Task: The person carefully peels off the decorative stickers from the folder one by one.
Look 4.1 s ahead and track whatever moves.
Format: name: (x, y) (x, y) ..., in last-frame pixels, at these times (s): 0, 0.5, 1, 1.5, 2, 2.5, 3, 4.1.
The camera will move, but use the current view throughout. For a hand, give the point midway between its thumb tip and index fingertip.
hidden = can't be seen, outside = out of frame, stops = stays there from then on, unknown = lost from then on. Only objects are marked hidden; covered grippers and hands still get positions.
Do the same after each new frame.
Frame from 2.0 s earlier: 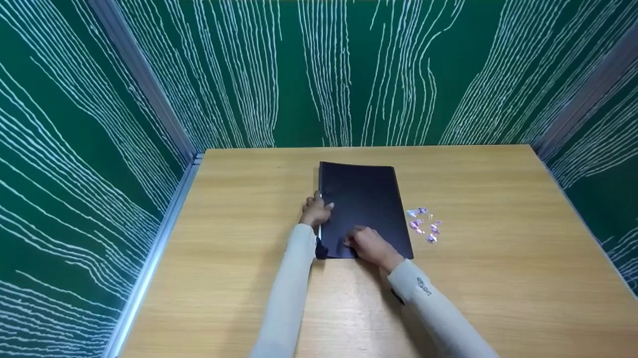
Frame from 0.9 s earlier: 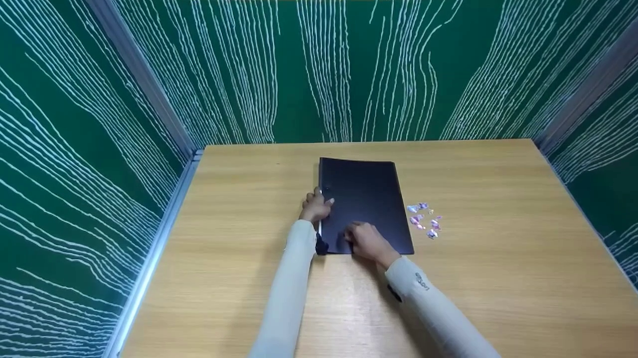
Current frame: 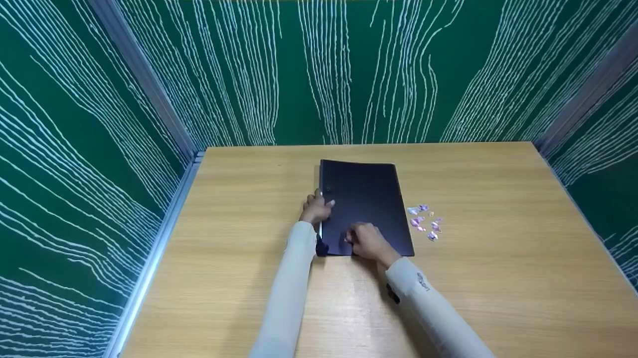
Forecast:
small pink sticker: (347, 240) (347, 239) (346, 239) (347, 239) (348, 237) (355, 232) (385, 227) hidden
right hand: (364, 238) (364, 237) (365, 237) (366, 237) (367, 236) (373, 231) (403, 224) (463, 223)

